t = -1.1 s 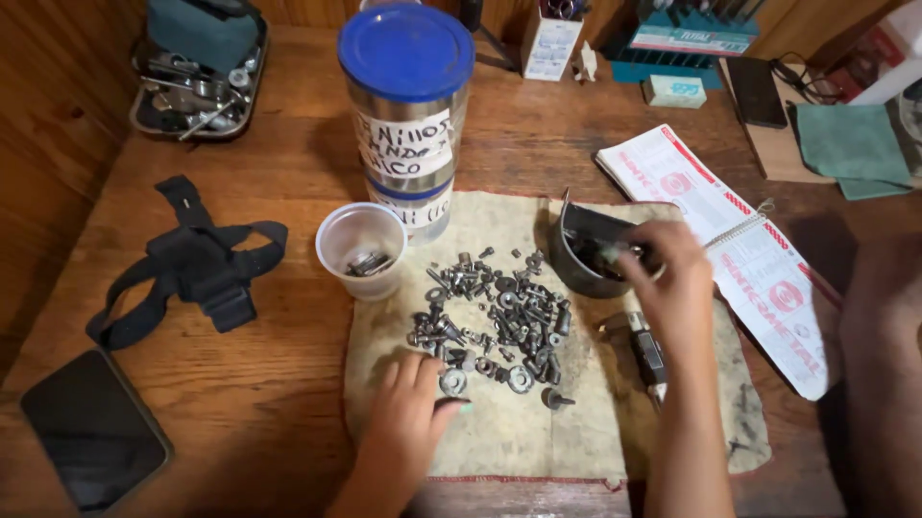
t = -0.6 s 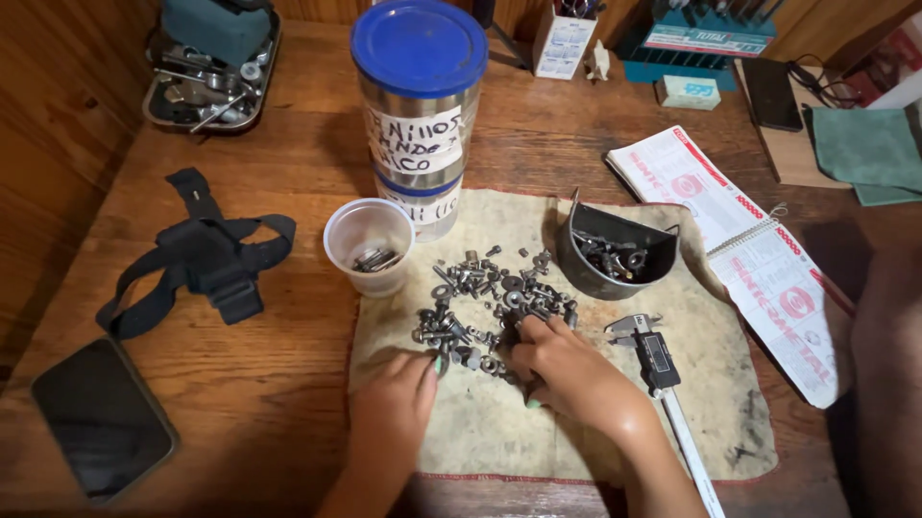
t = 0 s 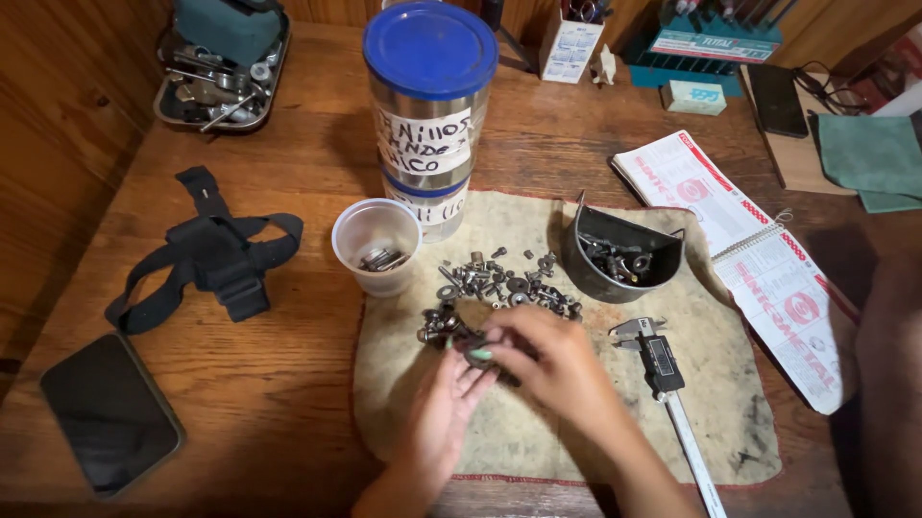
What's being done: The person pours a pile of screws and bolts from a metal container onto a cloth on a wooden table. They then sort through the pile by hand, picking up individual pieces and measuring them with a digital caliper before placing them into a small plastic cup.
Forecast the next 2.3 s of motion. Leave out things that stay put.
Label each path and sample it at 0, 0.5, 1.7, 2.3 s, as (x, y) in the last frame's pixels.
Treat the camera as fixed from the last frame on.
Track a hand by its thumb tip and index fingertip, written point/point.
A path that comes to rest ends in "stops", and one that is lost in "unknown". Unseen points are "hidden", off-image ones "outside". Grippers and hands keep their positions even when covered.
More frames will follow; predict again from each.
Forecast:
bunch of large metal washers: (473, 350) (423, 386) (488, 381) (491, 383)
left hand: (451, 352)/(473, 340) (413, 356)/(439, 335) (469, 347)/(509, 331) (492, 357)/(510, 342)
right hand: (489, 346)/(486, 330) (493, 365)/(469, 322) (590, 424)/(582, 423) (586, 423)/(607, 396)

